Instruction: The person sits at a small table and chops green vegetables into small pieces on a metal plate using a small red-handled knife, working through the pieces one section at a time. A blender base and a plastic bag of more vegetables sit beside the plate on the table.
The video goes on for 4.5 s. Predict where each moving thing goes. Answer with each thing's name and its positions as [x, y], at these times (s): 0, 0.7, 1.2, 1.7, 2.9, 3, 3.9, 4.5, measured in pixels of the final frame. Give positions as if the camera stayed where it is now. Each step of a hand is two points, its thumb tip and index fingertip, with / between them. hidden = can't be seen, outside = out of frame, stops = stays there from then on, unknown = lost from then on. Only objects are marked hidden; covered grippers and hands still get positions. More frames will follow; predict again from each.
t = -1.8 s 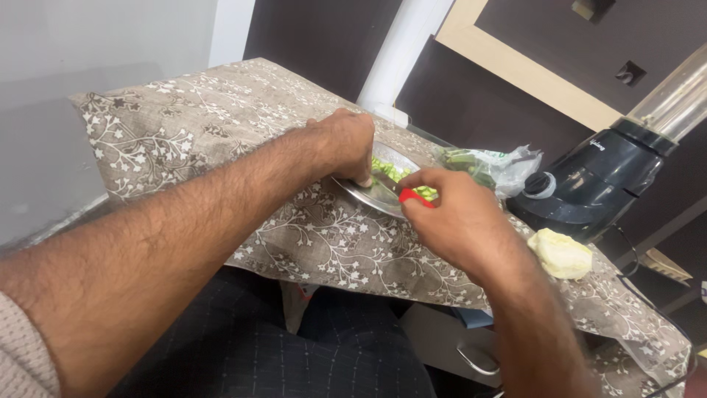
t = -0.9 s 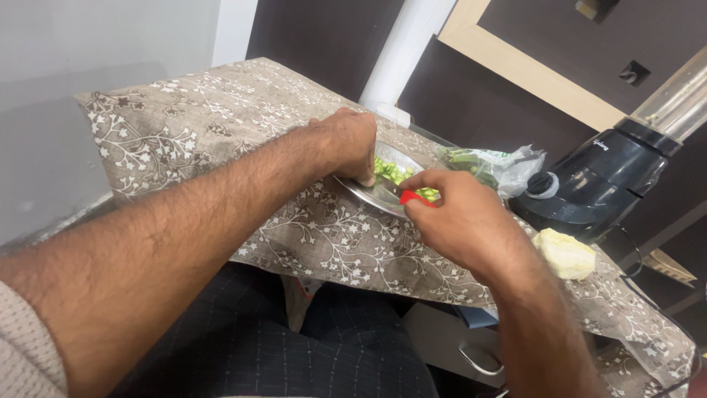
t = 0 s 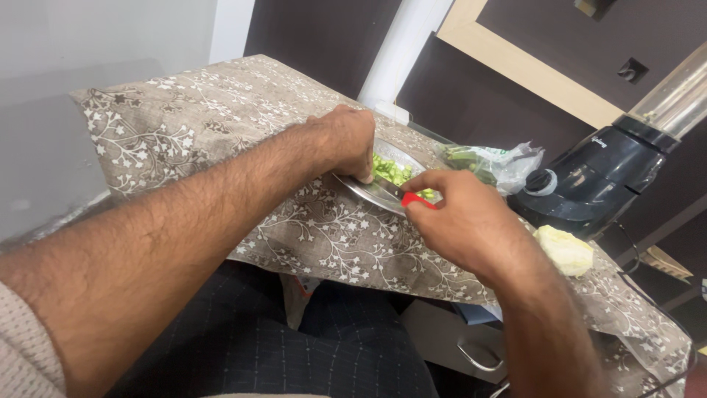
small red-handled knife: [404, 197] [407, 199] [412, 200] [414, 197] [404, 198] [407, 199] [414, 184] [421, 187]
right hand: [411, 210]/[409, 194] [413, 212]/[412, 194] [420, 214]/[412, 199] [429, 216]/[423, 193] [409, 212]/[409, 193] [413, 213]/[412, 193] [417, 195]/[419, 176] [426, 200]/[428, 184]

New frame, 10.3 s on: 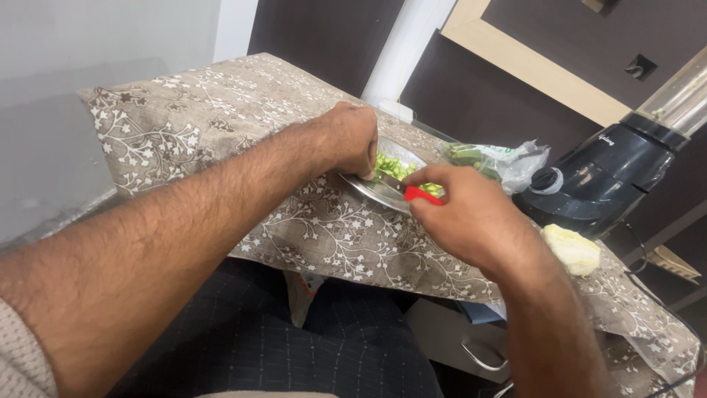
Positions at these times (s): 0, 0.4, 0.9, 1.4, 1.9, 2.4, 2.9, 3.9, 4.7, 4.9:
small red-handled knife: [408, 191] [407, 193] [412, 193] [412, 192] [415, 191] [416, 195] [435, 175] [409, 187] [405, 188] [401, 187]
right hand: [410, 204]/[411, 188] [410, 205]/[409, 189] [419, 210]/[408, 189] [418, 205]/[410, 190] [423, 208]/[419, 192] [431, 217]/[418, 194] [443, 189]/[440, 172] [416, 203]/[416, 184] [407, 202]/[406, 183] [409, 203]/[408, 180]

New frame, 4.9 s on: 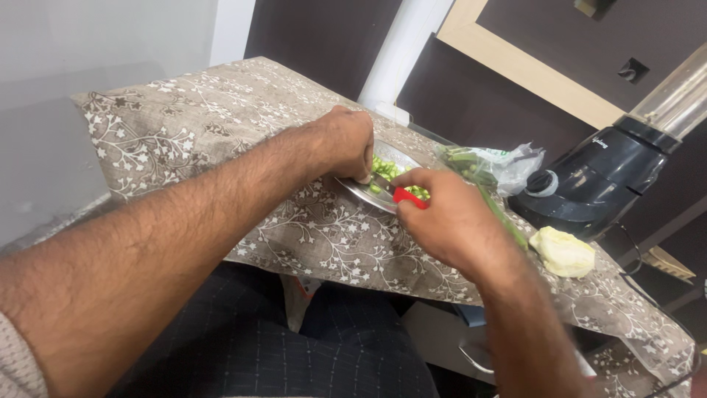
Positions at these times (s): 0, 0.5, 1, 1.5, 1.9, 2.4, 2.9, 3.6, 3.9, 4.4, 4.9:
small red-handled knife: [397, 192] [401, 197] [402, 200] [406, 202] [410, 199] [412, 189] [407, 192] [400, 191] [399, 192] [400, 195] [401, 198]
right hand: [404, 208]/[404, 186] [405, 210]/[401, 193] [411, 216]/[406, 198] [420, 220]/[405, 197] [425, 220]/[408, 195] [419, 203]/[418, 182] [417, 210]/[413, 189] [405, 207]/[406, 191] [405, 205]/[404, 190] [402, 207]/[400, 190] [404, 213]/[405, 193]

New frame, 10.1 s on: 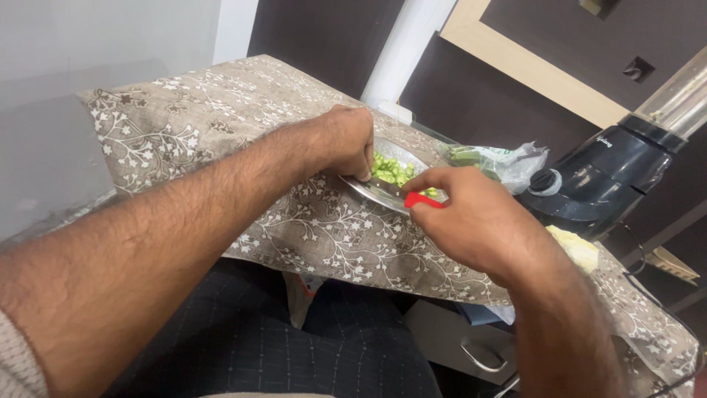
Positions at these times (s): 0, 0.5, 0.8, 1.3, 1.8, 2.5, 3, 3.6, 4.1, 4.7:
small red-handled knife: [408, 197] [406, 187] [405, 188] [402, 187] [399, 188] [400, 192] [404, 194] [410, 197] [425, 193] [429, 187]
right hand: [420, 212]/[409, 194] [412, 202]/[408, 182] [413, 205]/[411, 186] [407, 200]/[406, 188] [405, 204]/[405, 187] [407, 207]/[404, 190] [413, 209]/[405, 195] [421, 212]/[408, 197] [435, 204]/[424, 190] [438, 204]/[432, 184]

